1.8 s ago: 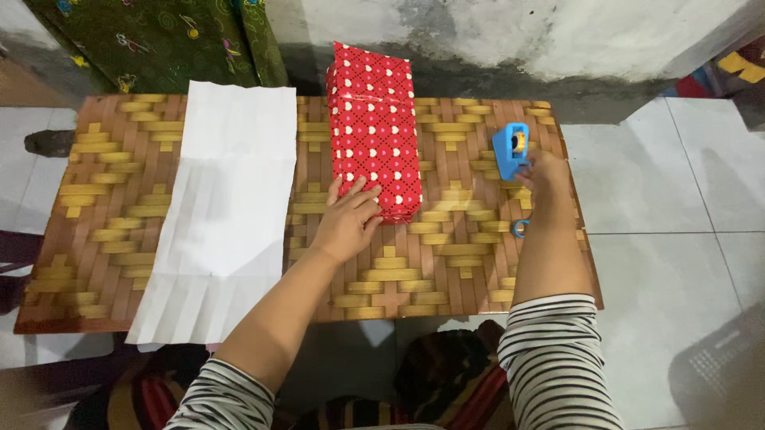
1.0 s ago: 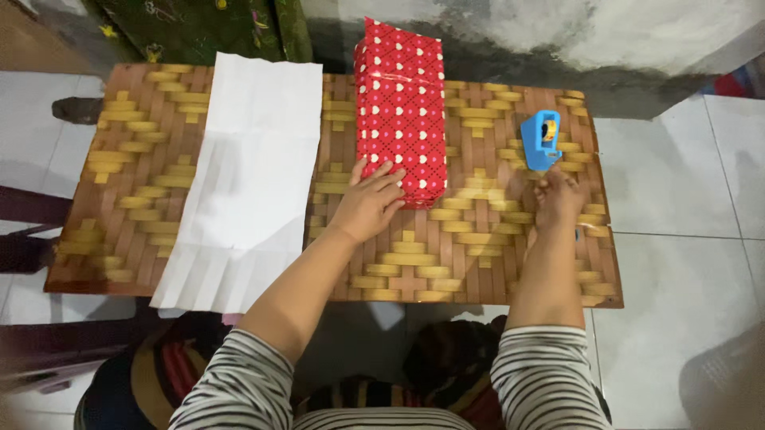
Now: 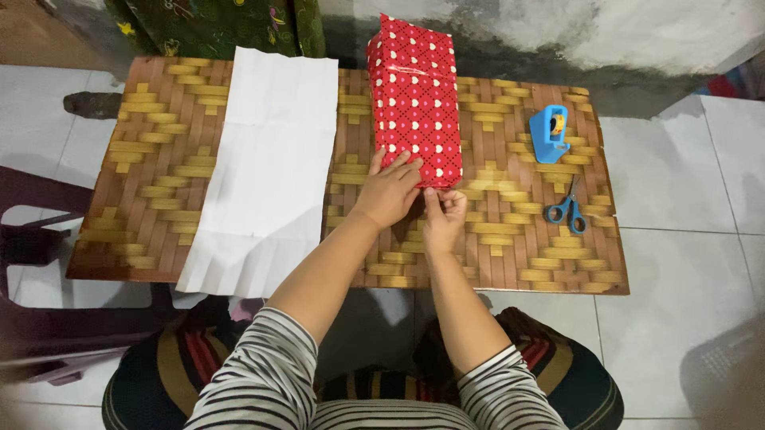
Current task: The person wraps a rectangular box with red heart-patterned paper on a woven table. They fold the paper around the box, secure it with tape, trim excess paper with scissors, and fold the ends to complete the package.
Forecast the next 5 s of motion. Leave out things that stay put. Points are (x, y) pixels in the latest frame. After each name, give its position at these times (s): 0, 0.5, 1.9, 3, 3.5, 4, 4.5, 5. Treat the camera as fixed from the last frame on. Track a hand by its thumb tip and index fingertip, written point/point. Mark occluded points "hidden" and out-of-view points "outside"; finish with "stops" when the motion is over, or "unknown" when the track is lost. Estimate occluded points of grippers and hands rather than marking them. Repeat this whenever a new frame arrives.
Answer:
box wrapped in red heart-patterned paper: (416, 104) (415, 102) (443, 135) (436, 131) (428, 117) (455, 163) (448, 166) (437, 168)
left hand: (415, 189)/(415, 180) (413, 189)/(428, 176) (368, 157)/(369, 147) (409, 110)/(381, 84) (391, 142)/(387, 119) (417, 206)/(391, 149) (424, 221)/(406, 147) (416, 216)/(388, 128)
right hand: (430, 192)/(444, 197) (431, 188)/(443, 196) (401, 205)/(400, 200) (449, 161)/(434, 175) (458, 166)/(470, 127) (459, 206)/(459, 189) (458, 214)/(456, 182) (446, 218)/(463, 143)

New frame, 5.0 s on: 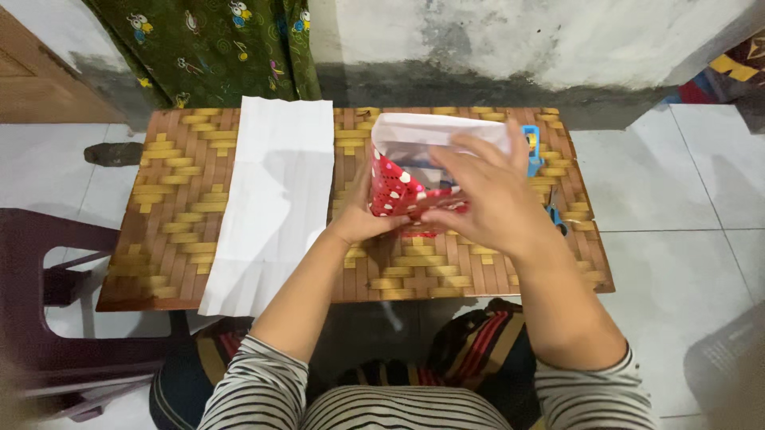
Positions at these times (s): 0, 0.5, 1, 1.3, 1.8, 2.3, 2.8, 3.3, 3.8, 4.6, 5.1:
box wrapped in red heart-patterned paper: (418, 179) (426, 189) (434, 194) (436, 195) (427, 169) (422, 166) (417, 176) (419, 183) stops
left hand: (406, 224)/(375, 148) (412, 226)/(402, 169) (423, 228)/(390, 137) (421, 224)/(400, 145) (409, 206)/(359, 143) (395, 176)/(392, 165) (393, 185)/(388, 178) (394, 198)/(392, 188) (393, 196)/(388, 180) (393, 203)/(385, 186) (392, 188)/(385, 191)
right hand: (427, 220)/(434, 155) (424, 205)/(422, 199) (430, 130)/(389, 114) (425, 157)/(394, 173) (504, 147)/(543, 114) (447, 163)/(452, 145) (440, 173)/(457, 150) (474, 156)/(485, 125) (486, 160)/(519, 86) (459, 161)/(472, 155) (458, 184)/(455, 169)

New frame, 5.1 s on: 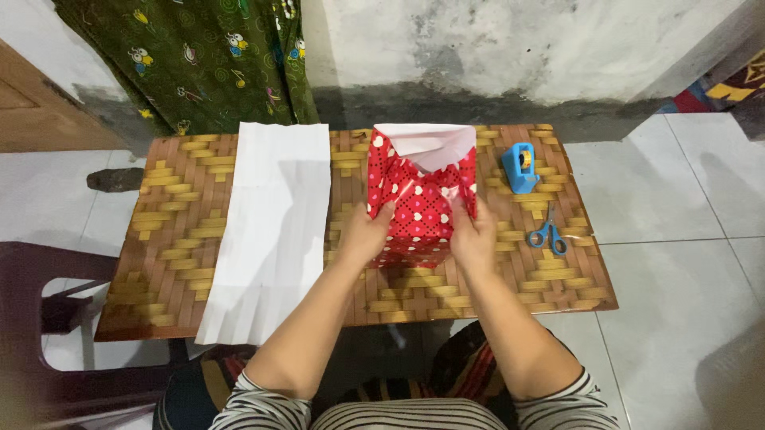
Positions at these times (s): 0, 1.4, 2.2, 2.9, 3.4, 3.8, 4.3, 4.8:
box wrapped in red heart-patterned paper: (420, 197) (404, 193) (403, 187) (398, 197) (424, 207) (420, 208) (436, 214) (432, 224)
left hand: (390, 205)/(384, 208) (377, 143)/(368, 138) (384, 205)/(372, 174) (417, 148)/(417, 124) (394, 184)/(394, 164) (410, 195)/(407, 153) (387, 192)/(383, 191) (395, 206)/(420, 178)
right hand: (454, 199)/(452, 184) (430, 216)/(444, 171) (407, 229)/(421, 185) (403, 229)/(412, 189) (469, 186)/(491, 157) (468, 179)/(448, 151) (502, 198)/(507, 177) (477, 226)/(453, 190)

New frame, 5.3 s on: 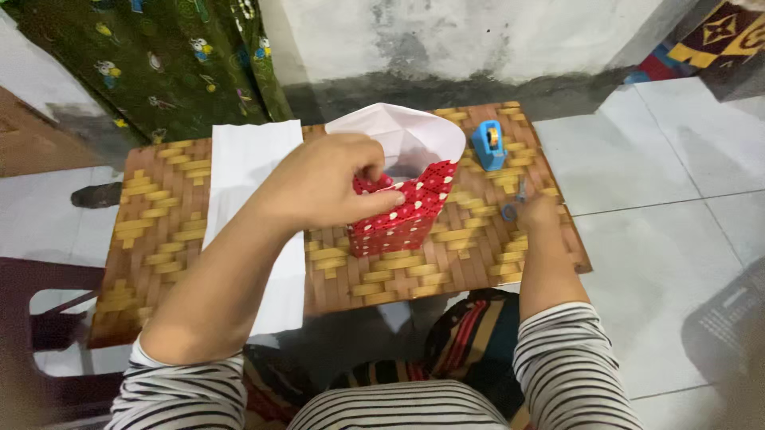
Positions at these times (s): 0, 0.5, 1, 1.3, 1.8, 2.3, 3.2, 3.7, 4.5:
box wrapped in red heart-patterned paper: (402, 191) (404, 197) (410, 193) (404, 192) (413, 179) (416, 174) (423, 176) (423, 169) (427, 166)
blue-handled scissors: (516, 204) (520, 213) (482, 182) (448, 212) (451, 184) (423, 242) (385, 242) (388, 238) (397, 234)
left hand: (391, 206)/(367, 178) (416, 199)/(402, 162) (486, 160)/(471, 167) (465, 171)/(450, 169) (420, 197)/(441, 123) (398, 179)/(416, 148) (403, 187)/(404, 174) (406, 197)/(413, 176) (408, 201)/(427, 170)
right hand: (513, 202)/(529, 204) (512, 224)/(540, 217) (484, 176)/(470, 171) (431, 215)/(437, 184) (429, 191)/(449, 165) (402, 275)/(404, 235) (393, 254)/(357, 239) (398, 243)/(367, 231) (419, 234)/(385, 233)

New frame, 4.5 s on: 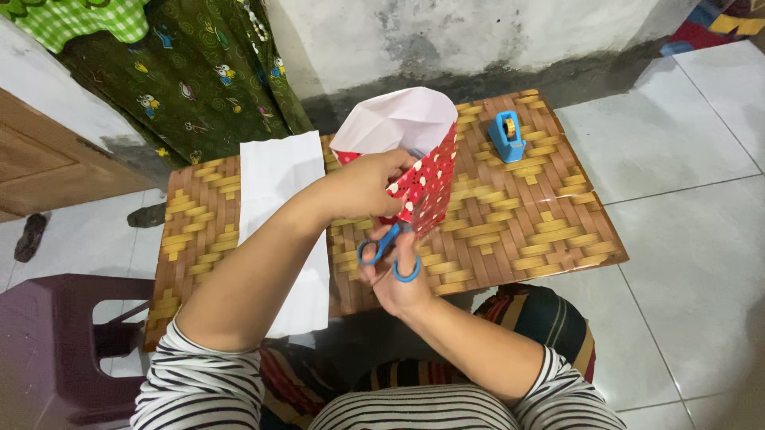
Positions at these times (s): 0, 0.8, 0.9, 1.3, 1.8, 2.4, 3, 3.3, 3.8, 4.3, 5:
box wrapped in red heart-patterned paper: (415, 171) (416, 170) (416, 169) (416, 170) (414, 170) (408, 175) (422, 198) (420, 209) (422, 211) (420, 211) (411, 201)
blue-handled scissors: (396, 240) (407, 222) (407, 222) (412, 217) (421, 213) (431, 205) (485, 226) (530, 238) (508, 219) (498, 199) (482, 168)
left hand: (399, 207)/(417, 174) (392, 209)/(408, 176) (392, 210)/(412, 176) (390, 216)/(412, 182) (385, 219)/(412, 177) (379, 222)/(409, 184) (400, 141)/(418, 128) (480, 183)/(527, 78) (513, 169)/(492, 165) (521, 170)/(510, 165) (443, 140)/(445, 130)
right hand: (415, 239)/(382, 241) (430, 217)/(391, 222) (430, 220)/(387, 219) (436, 205)/(395, 209) (443, 196)/(396, 189) (459, 191)/(418, 197) (467, 256)/(483, 249) (511, 274)/(528, 238) (485, 254)/(501, 197) (482, 231)/(507, 209) (478, 202)/(500, 176)

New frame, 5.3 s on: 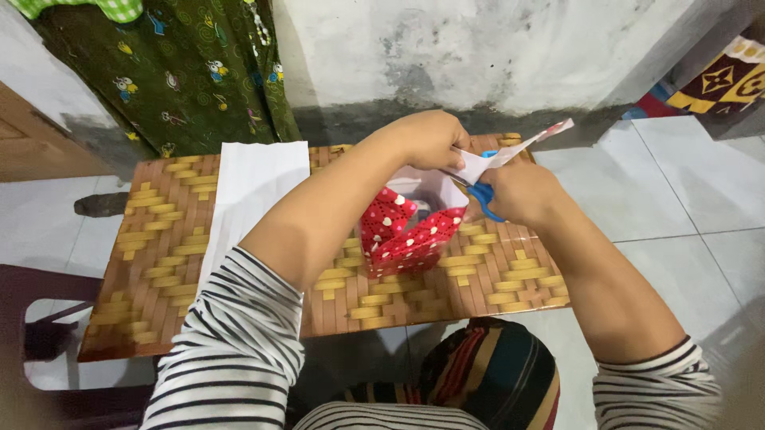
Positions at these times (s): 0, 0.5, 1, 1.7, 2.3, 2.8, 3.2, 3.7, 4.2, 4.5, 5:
box wrapped in red heart-patterned paper: (411, 221) (411, 222) (408, 231) (396, 228) (387, 228) (384, 226) (379, 226) (375, 222) (378, 222) (371, 223) (368, 228)
blue-handled scissors: (476, 191) (477, 200) (475, 208) (445, 195) (421, 184) (420, 175) (402, 166) (393, 164) (379, 162) (368, 164) (367, 173)
left hand: (456, 169)/(456, 160) (465, 179)/(468, 172) (472, 185)/(475, 175) (360, 163)/(375, 159) (371, 162)/(386, 155) (373, 156)/(381, 149) (350, 157)/(365, 156) (350, 159)/(368, 162) (326, 181)/(326, 173) (316, 170)/(328, 164) (319, 170)/(334, 168)
right hand: (485, 208)/(483, 191) (467, 206)/(481, 186) (453, 214)/(452, 177) (462, 196)/(471, 188) (453, 197)/(461, 190) (440, 175)/(449, 169) (430, 176)/(415, 163) (412, 164)/(396, 157) (396, 154)/(378, 150) (375, 155)/(355, 156) (376, 166)/(371, 159)

